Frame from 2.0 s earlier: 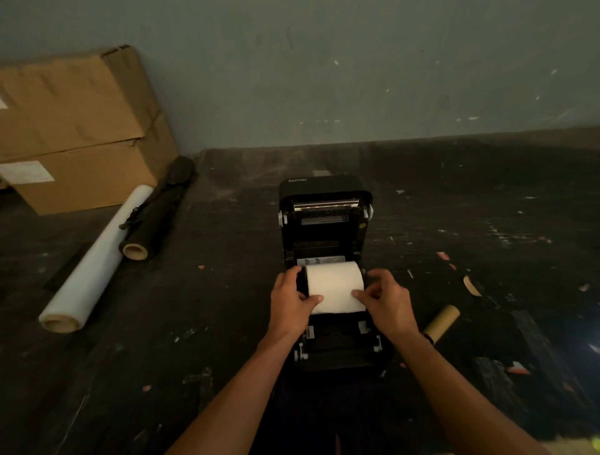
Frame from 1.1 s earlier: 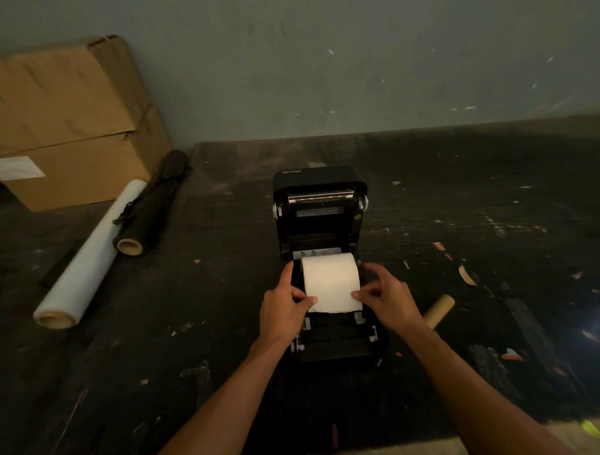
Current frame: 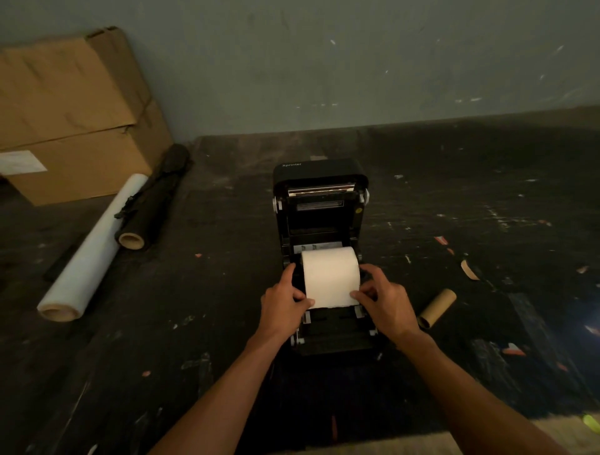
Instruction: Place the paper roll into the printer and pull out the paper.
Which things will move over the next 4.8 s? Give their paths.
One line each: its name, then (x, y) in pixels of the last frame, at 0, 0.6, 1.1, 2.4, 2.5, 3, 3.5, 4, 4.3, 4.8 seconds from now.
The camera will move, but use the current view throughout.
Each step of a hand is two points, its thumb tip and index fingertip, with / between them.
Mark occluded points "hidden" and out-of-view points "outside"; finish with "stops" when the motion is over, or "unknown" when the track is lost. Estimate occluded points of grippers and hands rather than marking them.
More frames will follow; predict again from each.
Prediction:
left hand: (314, 299)/(291, 259) (317, 303)/(297, 257) (314, 302)/(290, 259) (308, 311)/(300, 267) stops
right hand: (354, 293)/(360, 263) (355, 296)/(360, 263) (354, 295)/(364, 254) (352, 299)/(362, 261) (354, 299)/(361, 261) (353, 301)/(358, 265) (352, 302)/(356, 266) (352, 302)/(358, 269) (355, 293)/(370, 255) (335, 318)/(330, 275)

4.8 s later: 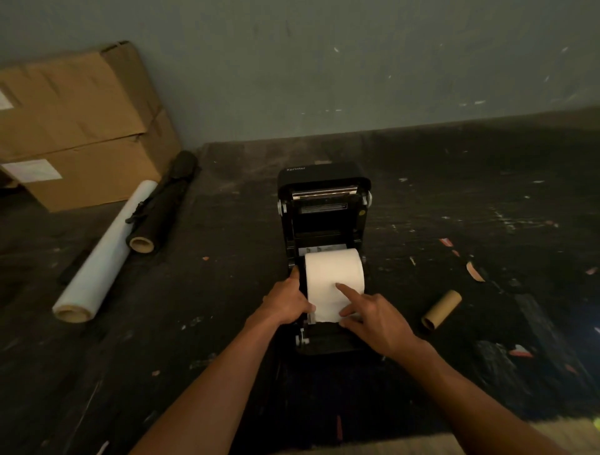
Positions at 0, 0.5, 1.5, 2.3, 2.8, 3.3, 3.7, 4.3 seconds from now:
white paper roll: (335, 277) (335, 278) (335, 281) (335, 280) (335, 278) (337, 284) (344, 292) (350, 310)
left hand: (315, 310)/(296, 263) (322, 320)/(295, 269) (338, 344)/(331, 298) (328, 326)/(336, 283) (325, 325)/(331, 283) (331, 334)/(326, 294) (339, 357)/(334, 308) (339, 374)/(330, 323)
right hand: (339, 319)/(334, 276) (341, 316)/(334, 291) (352, 334)/(343, 305) (347, 329)/(341, 291) (351, 325)/(343, 292) (357, 337)/(348, 301) (368, 350)/(357, 309) (373, 371)/(365, 322)

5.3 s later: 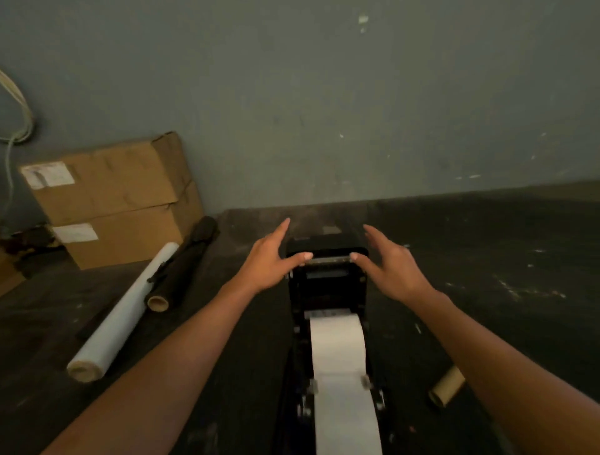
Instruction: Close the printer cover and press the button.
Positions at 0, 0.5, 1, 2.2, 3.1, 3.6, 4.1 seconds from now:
black label printer cover: (327, 269) (329, 268) (333, 291) (334, 341) (335, 349) stops
left hand: (309, 254)/(287, 217) (314, 237)/(290, 218) (320, 267)/(284, 245) (341, 383)/(303, 322) (338, 385)/(291, 335) stops
right hand: (354, 254)/(365, 222) (333, 238)/(346, 217) (343, 282)/(372, 243) (349, 366)/(368, 317) (349, 380)/(369, 327) stops

